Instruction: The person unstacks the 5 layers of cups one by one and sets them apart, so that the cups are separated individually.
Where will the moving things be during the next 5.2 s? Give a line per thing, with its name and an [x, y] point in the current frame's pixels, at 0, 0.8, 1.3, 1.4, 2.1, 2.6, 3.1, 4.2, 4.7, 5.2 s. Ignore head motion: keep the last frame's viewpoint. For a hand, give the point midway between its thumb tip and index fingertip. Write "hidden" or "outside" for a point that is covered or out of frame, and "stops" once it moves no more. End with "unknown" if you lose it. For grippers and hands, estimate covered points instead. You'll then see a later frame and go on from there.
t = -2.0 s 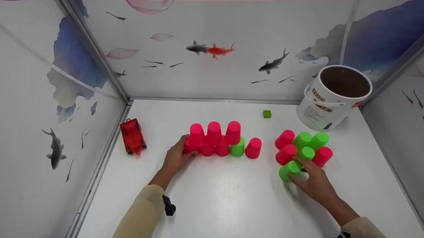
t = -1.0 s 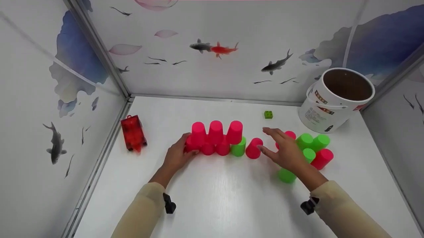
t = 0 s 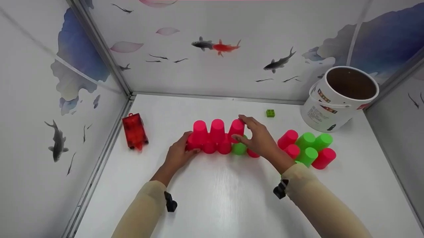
pink plastic cup: [237, 130] [241, 129] [260, 131] [264, 133] [298, 145] [315, 157] [322, 163] [314, 175] stops
right hand: [239, 128] [242, 127] [261, 129] [265, 131] [298, 142] [315, 152] [323, 158] [311, 172] [314, 167] [290, 144]

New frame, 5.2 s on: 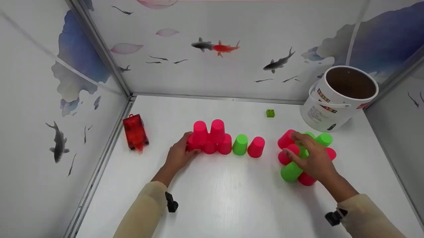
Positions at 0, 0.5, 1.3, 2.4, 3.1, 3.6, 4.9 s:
pink plastic cup: [217, 131] [217, 131] [217, 131] [225, 129] [257, 129] [285, 137] [338, 166]
right hand: [290, 144] [252, 132] [222, 128] [226, 127] [259, 126] [287, 134] [337, 160]

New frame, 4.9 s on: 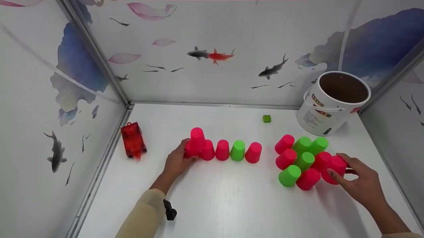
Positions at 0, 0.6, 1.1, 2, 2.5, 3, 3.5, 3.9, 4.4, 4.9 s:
pink plastic cup: [334, 170] [326, 181] stops
right hand: [333, 164] [327, 178] [327, 177] [287, 147] [236, 138] [209, 138] [199, 137] [201, 136] [200, 136] [206, 135]

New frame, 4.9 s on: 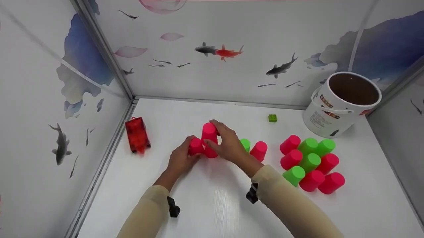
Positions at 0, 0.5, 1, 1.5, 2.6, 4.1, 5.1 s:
pink plastic cup: [209, 134] [222, 133] [239, 135] [261, 139] [296, 169] [295, 195] [296, 194]
right hand: [211, 133] [223, 133] [240, 134] [261, 137] [296, 166] [296, 196] [299, 193]

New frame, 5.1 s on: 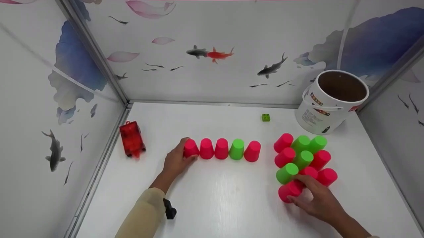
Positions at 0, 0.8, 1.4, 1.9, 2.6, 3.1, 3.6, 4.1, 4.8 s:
pink plastic cup: [252, 151] [252, 151] [252, 151] [251, 151] [255, 148] [270, 148] [286, 152] [289, 154] [277, 139]
right hand: [293, 190] [269, 158] [257, 146] [254, 148] [257, 145] [271, 144] [286, 149] [290, 150] [278, 136]

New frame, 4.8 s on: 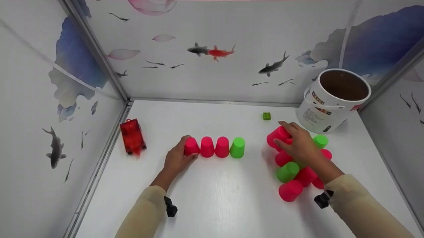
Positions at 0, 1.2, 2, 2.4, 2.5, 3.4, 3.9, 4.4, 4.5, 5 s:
pink plastic cup: [278, 138] [263, 139] stops
green plastic cup: [237, 147] [237, 147] [237, 147] [237, 147] [237, 147] [261, 156] [263, 153] stops
right hand: [279, 134] [266, 135] [257, 133] [240, 145] [240, 146] [265, 153] [259, 149] [230, 144] [226, 144] [231, 150]

